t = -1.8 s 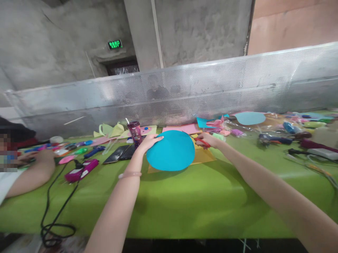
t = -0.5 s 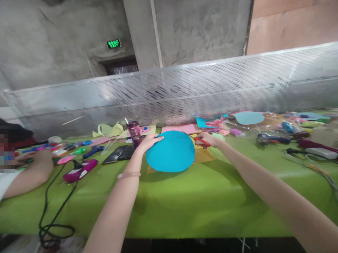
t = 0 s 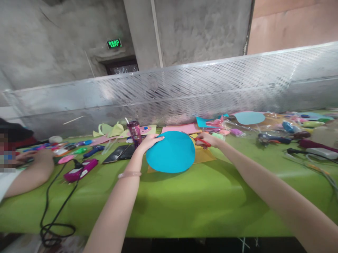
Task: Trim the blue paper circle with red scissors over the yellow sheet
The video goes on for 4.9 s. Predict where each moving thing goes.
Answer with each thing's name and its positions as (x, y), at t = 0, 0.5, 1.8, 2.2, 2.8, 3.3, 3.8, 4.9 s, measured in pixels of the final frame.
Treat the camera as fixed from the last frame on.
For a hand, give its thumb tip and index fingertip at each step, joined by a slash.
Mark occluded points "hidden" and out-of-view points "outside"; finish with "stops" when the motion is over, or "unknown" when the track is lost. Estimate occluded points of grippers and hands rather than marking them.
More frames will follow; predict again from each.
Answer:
blue paper circle: (171, 152) (171, 152) (172, 146) (171, 146) (178, 162) (180, 142) (173, 145) (172, 140)
red scissors: (200, 142) (200, 141) (200, 139) (199, 138) (194, 136) (200, 129) (201, 133) (199, 138)
left hand: (165, 137)/(164, 139) (165, 137)/(165, 140) (163, 134)/(163, 134) (162, 133)/(163, 133) (174, 143)/(175, 142) (167, 135)/(167, 134) (163, 131)/(164, 130) (158, 128)/(159, 127)
right hand: (197, 144)/(201, 145) (197, 145)/(200, 145) (195, 141)/(197, 141) (194, 139)/(196, 140) (188, 138)/(190, 141) (193, 130)/(197, 133) (196, 134)/(198, 135) (196, 140)/(195, 141)

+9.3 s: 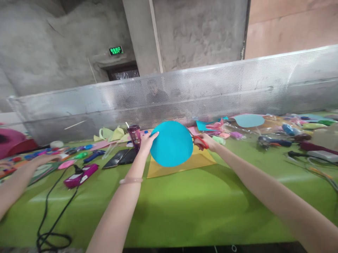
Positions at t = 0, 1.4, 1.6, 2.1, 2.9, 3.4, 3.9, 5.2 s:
blue paper circle: (172, 144) (171, 145) (171, 146) (172, 147) (172, 149) (172, 152) (172, 152) (173, 155)
left hand: (159, 132)/(159, 131) (159, 132)/(159, 132) (159, 133)/(160, 133) (161, 133)/(161, 133) (162, 134)/(162, 135) (164, 136)/(165, 136) (164, 136)/(165, 135) (165, 138)/(166, 139)

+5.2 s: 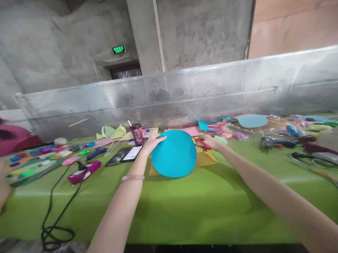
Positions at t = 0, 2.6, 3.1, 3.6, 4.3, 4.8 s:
blue paper circle: (174, 154) (160, 130) (166, 134) (176, 161) (180, 146) (174, 147)
red scissors: (201, 144) (202, 142) (200, 140) (197, 138) (202, 133) (203, 140)
left hand: (167, 137)/(167, 138) (150, 133)/(149, 133) (156, 134)/(155, 132) (171, 143)/(172, 141) (168, 140)/(168, 140) (165, 135)/(165, 134)

